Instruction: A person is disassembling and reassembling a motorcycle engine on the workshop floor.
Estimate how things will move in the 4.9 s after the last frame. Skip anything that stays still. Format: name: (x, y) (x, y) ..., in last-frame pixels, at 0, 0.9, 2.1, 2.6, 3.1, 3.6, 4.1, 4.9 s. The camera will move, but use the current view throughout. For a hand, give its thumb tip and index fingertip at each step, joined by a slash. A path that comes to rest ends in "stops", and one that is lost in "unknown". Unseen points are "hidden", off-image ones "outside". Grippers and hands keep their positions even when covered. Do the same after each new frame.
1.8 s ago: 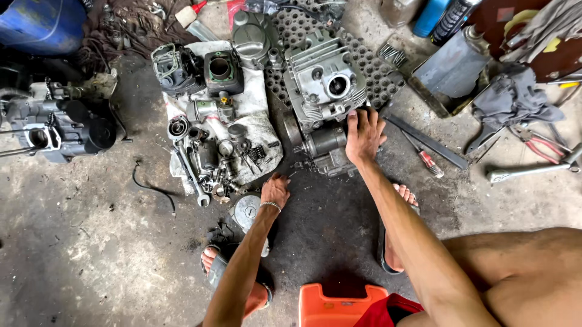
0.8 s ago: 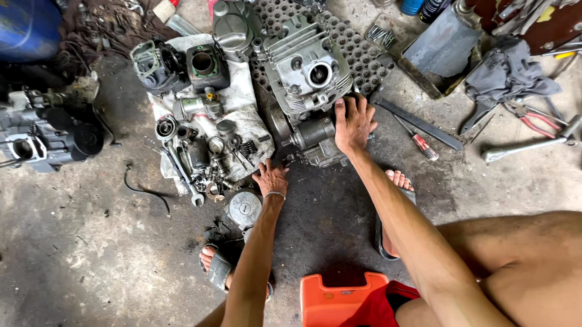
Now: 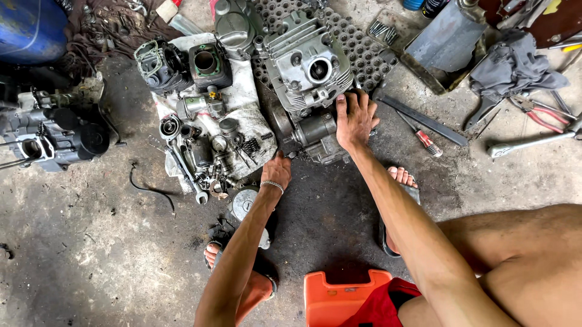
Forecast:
left hand: (283, 172)/(284, 167) (290, 181)/(285, 172) (291, 167)/(290, 165) (288, 170)/(286, 167) (284, 180)/(282, 165) (289, 163)/(286, 165) (295, 166)/(290, 168) (288, 172)/(288, 163)

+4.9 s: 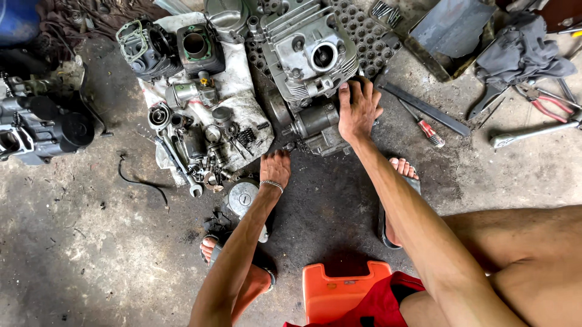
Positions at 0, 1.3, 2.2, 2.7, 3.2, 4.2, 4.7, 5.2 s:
small metal wrench: (285, 150) (286, 156) (292, 146) (288, 152) (290, 158) (286, 152) (288, 152) (293, 159)
left hand: (285, 164)/(286, 155) (286, 172)/(283, 162) (289, 159)/(286, 159) (289, 173)/(288, 159) (288, 176)/(284, 169) (276, 165)/(279, 158) (279, 169)/(283, 159) (290, 171)/(288, 169)

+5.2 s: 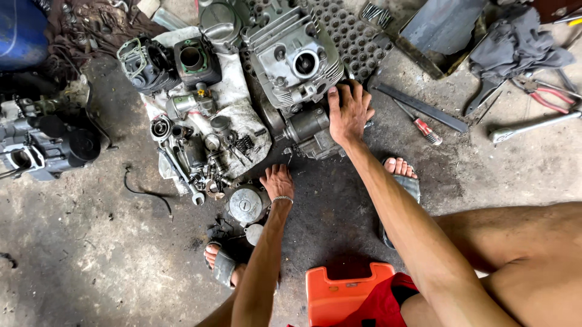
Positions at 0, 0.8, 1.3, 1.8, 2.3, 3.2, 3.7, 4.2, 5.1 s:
left hand: (287, 173)/(285, 171) (272, 171)/(275, 164) (283, 176)/(272, 171) (286, 188)/(281, 181) (275, 170)/(277, 163) (283, 179)/(280, 163) (280, 179)/(280, 165) (275, 177)/(279, 161) (280, 173)/(277, 175)

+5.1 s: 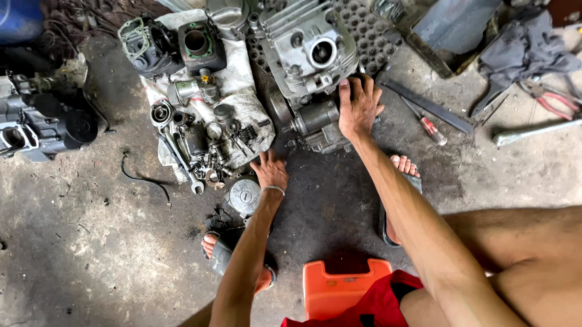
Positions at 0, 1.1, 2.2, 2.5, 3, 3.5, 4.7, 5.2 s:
small metal wrench: (287, 156) (287, 166) hidden hidden (298, 160) (300, 159) (294, 150) (294, 151)
left hand: (282, 166)/(279, 169) (290, 147)/(297, 145) (299, 148)/(293, 140) (298, 147)/(292, 140) (293, 168)/(287, 161) (299, 168)/(297, 160) (298, 157)/(297, 149) (296, 152)/(297, 148)

